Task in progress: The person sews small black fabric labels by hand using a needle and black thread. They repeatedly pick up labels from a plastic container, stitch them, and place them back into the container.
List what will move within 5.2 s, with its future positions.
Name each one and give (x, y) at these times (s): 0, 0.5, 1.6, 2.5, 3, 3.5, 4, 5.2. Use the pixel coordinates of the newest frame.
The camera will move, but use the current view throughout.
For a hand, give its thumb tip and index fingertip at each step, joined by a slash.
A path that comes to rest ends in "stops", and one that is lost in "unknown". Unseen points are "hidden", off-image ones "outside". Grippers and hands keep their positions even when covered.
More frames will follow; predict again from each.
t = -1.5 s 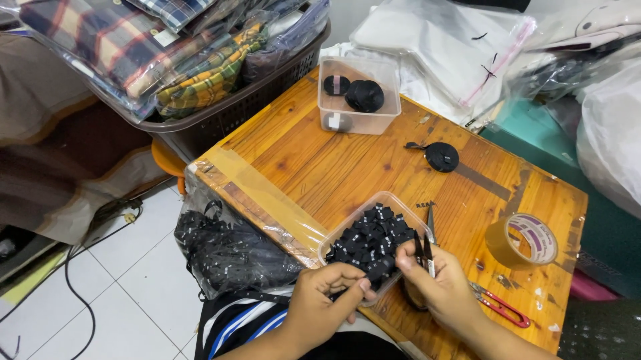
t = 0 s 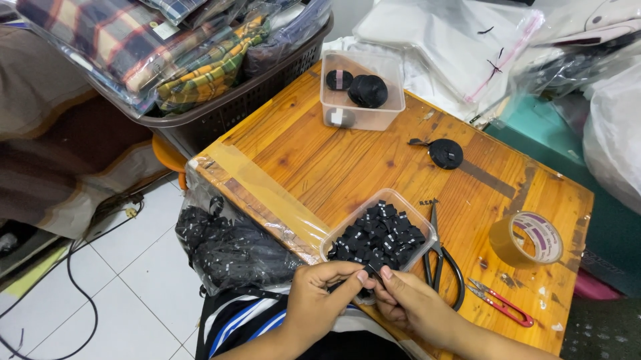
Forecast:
black thread snips: (382, 280) (380, 281) (379, 281) (411, 270) (423, 257) (387, 285) (381, 280) (378, 281)
left hand: (366, 276)/(371, 275) (368, 277)/(374, 276) (366, 276)/(374, 277) (370, 281)/(376, 288) (368, 279)/(370, 281) (358, 269)/(360, 269) (364, 272)/(368, 275) (366, 273)/(371, 279)
right hand: (383, 268)/(395, 301) (382, 268)/(397, 302) (380, 267)/(396, 301) (378, 275)/(376, 279) (393, 258)/(392, 261) (386, 266)/(391, 305) (383, 266)/(392, 303) (381, 270)/(399, 303)

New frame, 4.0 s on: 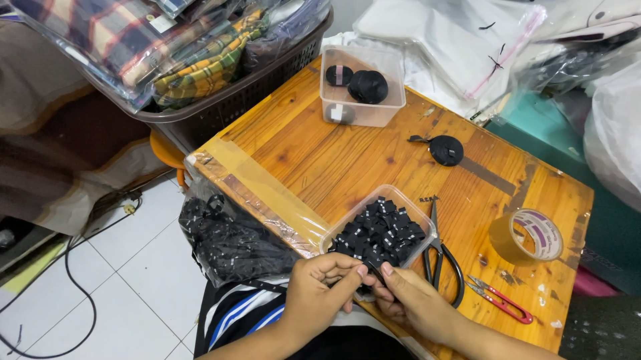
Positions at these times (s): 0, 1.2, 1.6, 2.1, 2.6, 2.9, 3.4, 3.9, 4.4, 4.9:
black thread snips: (381, 277) (378, 278) (378, 278) (380, 276) (378, 277) (393, 265) (420, 258) (394, 278) (382, 279) (380, 278)
right hand: (383, 264)/(392, 300) (381, 267)/(399, 301) (381, 267)/(398, 301) (382, 263)/(399, 299) (381, 265)/(398, 299) (399, 251)/(395, 292) (390, 260)/(391, 266) (391, 262)/(394, 301) (384, 266)/(394, 300) (383, 266)/(397, 299)

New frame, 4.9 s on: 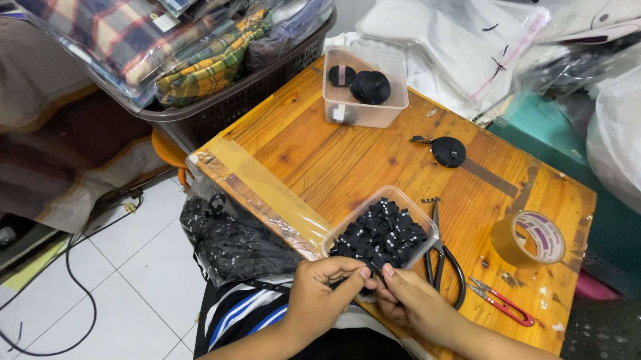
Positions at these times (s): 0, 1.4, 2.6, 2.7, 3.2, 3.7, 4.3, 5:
black thread snips: (382, 279) (381, 279) (406, 267) (405, 266) (410, 259) (427, 249) (413, 268) (398, 279)
left hand: (368, 272)/(373, 273) (369, 273)/(378, 275) (368, 272)/(375, 272) (372, 273)/(378, 279) (375, 282)/(382, 285) (374, 279)/(379, 285) (373, 278)/(376, 288) (358, 264)/(361, 269)
right hand: (384, 267)/(398, 300) (381, 265)/(397, 299) (386, 265)/(373, 268) (380, 269)/(373, 273) (380, 264)/(375, 280) (400, 250)/(390, 222) (380, 273)/(378, 272) (395, 260)/(394, 301)

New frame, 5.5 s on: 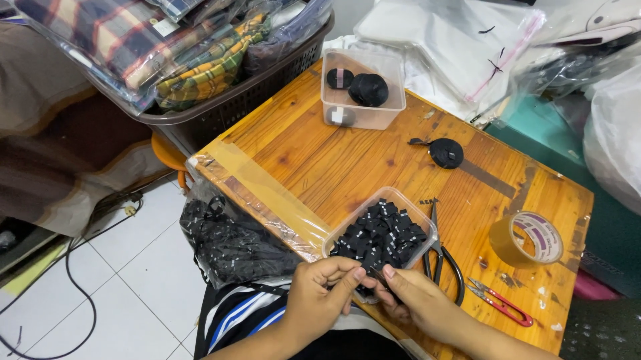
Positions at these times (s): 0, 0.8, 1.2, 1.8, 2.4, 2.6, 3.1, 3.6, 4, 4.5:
black thread snips: (386, 283) (379, 279) (378, 279) (379, 282) (378, 283) (379, 282) (377, 282) (374, 282) (397, 261) (426, 256)
left hand: (362, 270)/(370, 279) (365, 271)/(371, 274) (367, 270)/(372, 276) (369, 273)/(374, 281) (370, 275)/(374, 285) (370, 276)/(373, 289) (367, 273)/(368, 292) (369, 275)/(372, 288) (363, 273)/(364, 266) (371, 282)/(376, 283)
right hand: (384, 266)/(391, 306) (383, 268)/(394, 301) (382, 268)/(396, 302) (381, 269)/(395, 305) (380, 269)/(398, 303) (381, 268)/(395, 304) (380, 268)/(389, 305) (378, 271)/(391, 307) (400, 257)/(383, 284) (396, 261)/(395, 266)

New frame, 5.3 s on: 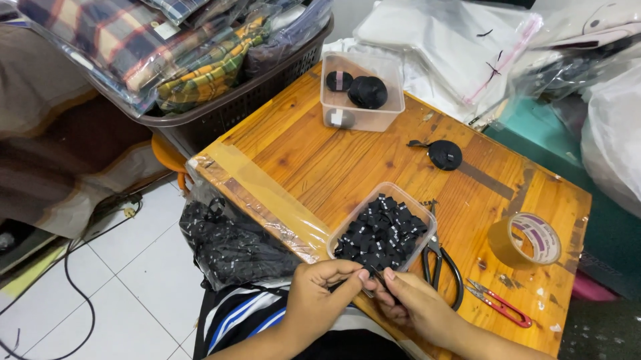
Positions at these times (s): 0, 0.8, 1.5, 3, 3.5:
black thread snips: (384, 283) (380, 281) (380, 281) (416, 268) (414, 272)
clear plastic container of black labels: (383, 234) (383, 234) (383, 234) (385, 231) (382, 250)
right hand: (385, 268)/(391, 304) (383, 268)/(397, 302) (381, 267)/(397, 303) (387, 261)/(381, 260) (383, 275)/(377, 266)

